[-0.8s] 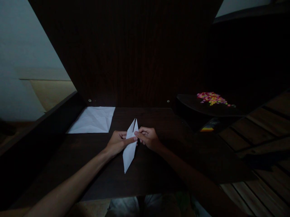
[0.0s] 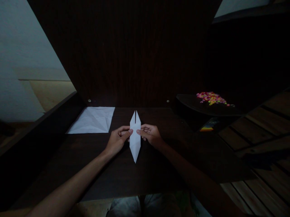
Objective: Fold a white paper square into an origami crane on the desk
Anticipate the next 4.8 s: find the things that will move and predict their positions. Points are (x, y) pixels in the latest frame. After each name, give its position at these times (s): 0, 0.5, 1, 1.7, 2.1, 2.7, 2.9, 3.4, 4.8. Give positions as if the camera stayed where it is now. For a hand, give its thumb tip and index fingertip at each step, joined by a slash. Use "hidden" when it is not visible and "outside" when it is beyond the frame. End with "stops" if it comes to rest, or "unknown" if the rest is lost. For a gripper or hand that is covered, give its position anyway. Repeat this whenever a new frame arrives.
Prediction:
right hand: (137, 132)/(140, 131) (141, 128)/(139, 128) (141, 135)/(138, 130) (139, 131)/(139, 132) (138, 129)/(142, 127) (137, 131)/(141, 126) (137, 129)/(139, 125) (136, 131)/(139, 135) (140, 127)/(141, 131)

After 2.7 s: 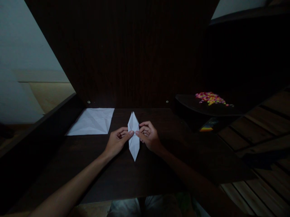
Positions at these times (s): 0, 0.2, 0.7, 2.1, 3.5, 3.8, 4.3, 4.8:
left hand: (134, 133)/(132, 132) (133, 133)/(133, 134) (134, 133)/(133, 136) (135, 135)/(130, 132) (134, 137)/(133, 127) (134, 136)/(133, 126) (132, 135)/(134, 131) (135, 137)/(135, 131)
right hand: (136, 132)/(141, 127) (137, 130)/(139, 126) (136, 132)/(138, 136) (139, 127)/(141, 132) (138, 132)/(138, 129) (137, 134)/(135, 128) (138, 133)/(136, 131) (138, 131)/(140, 130)

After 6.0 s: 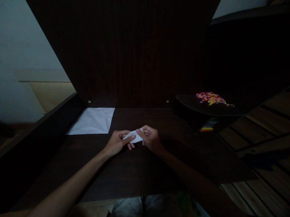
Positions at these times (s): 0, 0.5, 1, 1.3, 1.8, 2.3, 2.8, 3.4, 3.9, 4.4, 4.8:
white origami paper crane: (135, 136) (132, 132) (133, 127) (130, 127) (132, 129) (134, 126) (136, 126) (134, 125) (134, 124) (134, 130) (135, 130)
left hand: (137, 137)/(138, 137) (134, 133)/(132, 129) (134, 134)/(132, 127) (133, 130)/(131, 127) (135, 136)/(133, 128) (134, 135)/(128, 129) (134, 134)/(131, 126) (132, 132)/(131, 122) (133, 132)/(133, 127) (130, 133)/(132, 130) (133, 133)/(129, 130)
right hand: (138, 131)/(139, 135) (138, 132)/(137, 127) (139, 129)/(138, 126) (134, 135)/(134, 130) (136, 133)/(136, 132) (135, 134)/(139, 133) (138, 131)/(139, 123) (137, 133)/(137, 120) (139, 132)/(137, 129) (138, 132)/(139, 129) (137, 132)/(141, 127)

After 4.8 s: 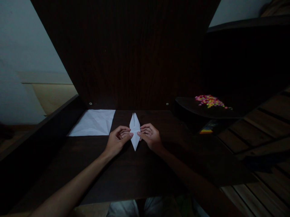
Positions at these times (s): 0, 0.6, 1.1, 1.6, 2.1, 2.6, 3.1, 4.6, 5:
right hand: (137, 134)/(141, 129) (137, 136)/(142, 130) (137, 136)/(143, 131) (137, 137)/(139, 126) (136, 138)/(137, 130) (137, 136)/(138, 133) stops

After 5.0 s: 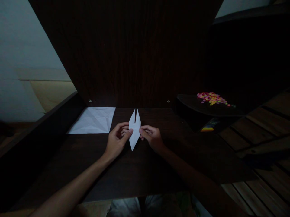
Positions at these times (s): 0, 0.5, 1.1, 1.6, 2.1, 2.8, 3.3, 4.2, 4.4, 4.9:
white origami paper crane: (135, 130) (134, 130) (134, 131) (137, 135) (137, 143) (136, 147) (137, 150) (134, 147) (134, 145) (134, 142)
left hand: (132, 131)/(129, 125) (133, 131)/(131, 127) (133, 131)/(133, 127) (135, 135)/(134, 130) (139, 139)/(139, 138) (138, 144)/(143, 141) (139, 147)/(143, 145) (139, 143)/(136, 145) (139, 140)/(137, 142) (136, 136)/(135, 138)
right hand: (139, 130)/(139, 131) (141, 128)/(140, 134) (139, 132)/(137, 132) (142, 128)/(140, 129) (142, 130)/(141, 135) (142, 137)/(136, 130) (143, 138)/(139, 130) (142, 140)/(146, 134) (142, 138)/(146, 136) (142, 132)/(143, 131)

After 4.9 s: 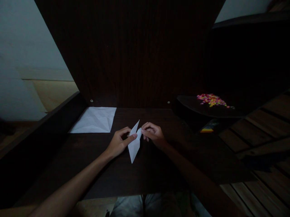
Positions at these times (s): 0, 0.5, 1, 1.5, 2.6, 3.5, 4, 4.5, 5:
white origami paper crane: (135, 142) (137, 142) (138, 132) (138, 133) (139, 138) (141, 136) (141, 135) stops
left hand: (137, 135)/(136, 138) (137, 137)/(137, 136) (134, 133)/(136, 130) (136, 135)/(130, 124) (140, 141)/(139, 144) (139, 139)/(138, 143) stops
right hand: (142, 132)/(144, 131) (144, 131)/(147, 126) (149, 123)/(146, 126) (139, 132)/(140, 133) (140, 134)/(140, 136) (142, 130)/(146, 135) (143, 129)/(145, 133) (144, 128)/(146, 130) (144, 127)/(145, 130)

